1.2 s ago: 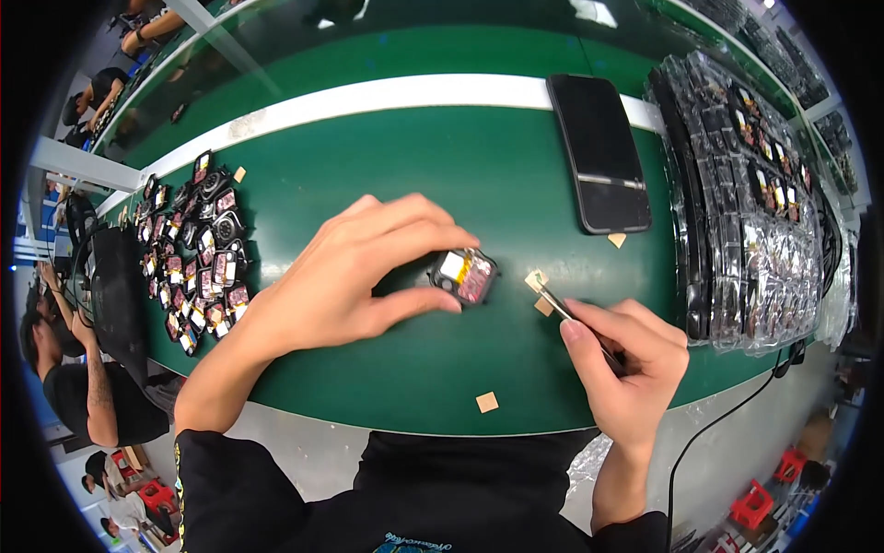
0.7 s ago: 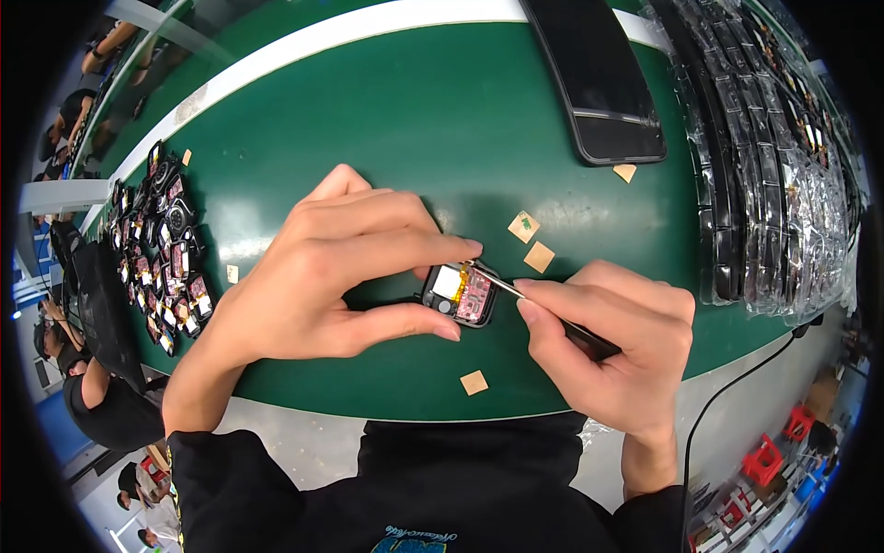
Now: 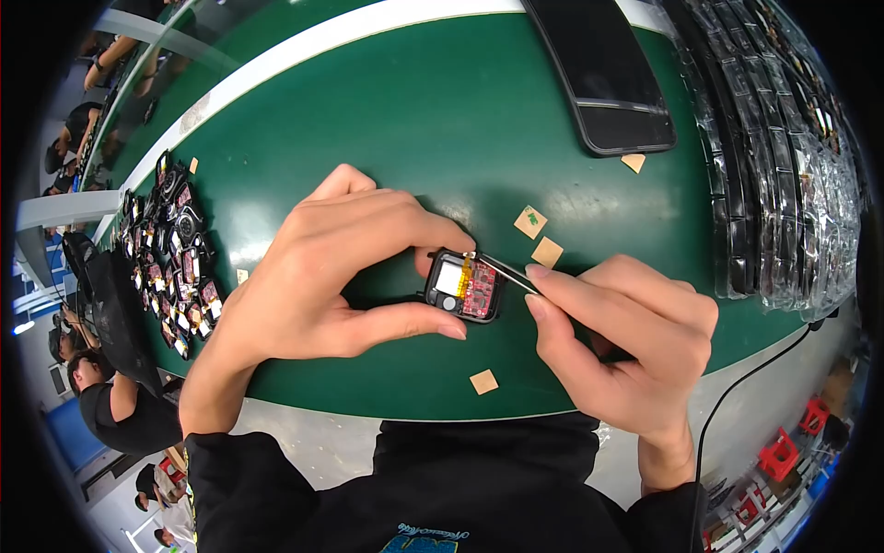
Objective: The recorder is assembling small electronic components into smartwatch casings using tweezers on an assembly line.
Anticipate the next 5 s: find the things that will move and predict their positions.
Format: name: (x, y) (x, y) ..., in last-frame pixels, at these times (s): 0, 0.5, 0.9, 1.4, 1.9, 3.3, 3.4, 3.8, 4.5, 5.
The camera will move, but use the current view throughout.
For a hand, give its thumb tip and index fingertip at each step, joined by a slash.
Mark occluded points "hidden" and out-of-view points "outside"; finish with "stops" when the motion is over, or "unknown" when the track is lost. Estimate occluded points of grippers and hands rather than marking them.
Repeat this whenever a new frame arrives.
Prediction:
black smartwatch casing with red circuit board: (463, 286) (460, 287) (451, 295) (450, 295) (450, 294) (454, 273) (461, 273) (454, 279) (601, 145) hidden
metal tweezers with black handle: (533, 289) (520, 286) (521, 296) (517, 295) (542, 312) (599, 62) (601, 62) (616, 99) (576, 267) (587, 263)
left hand: (447, 347)/(458, 247) (440, 344)/(451, 248) (432, 357)/(451, 253) (435, 354)/(451, 258) (433, 338)/(456, 268) (458, 319)/(477, 256) (456, 318)/(475, 257) (451, 319)/(469, 262) (598, 212)/(636, 88) unknown
right hand: (546, 305)/(544, 277) (537, 304)/(537, 280) (540, 304)/(524, 282) (535, 304)/(522, 285) (537, 313)/(528, 292) (560, 78)/(627, 48) (559, 76)/(625, 44) (565, 110)/(637, 85) (574, 247)/(602, 244) (580, 242)/(604, 248)

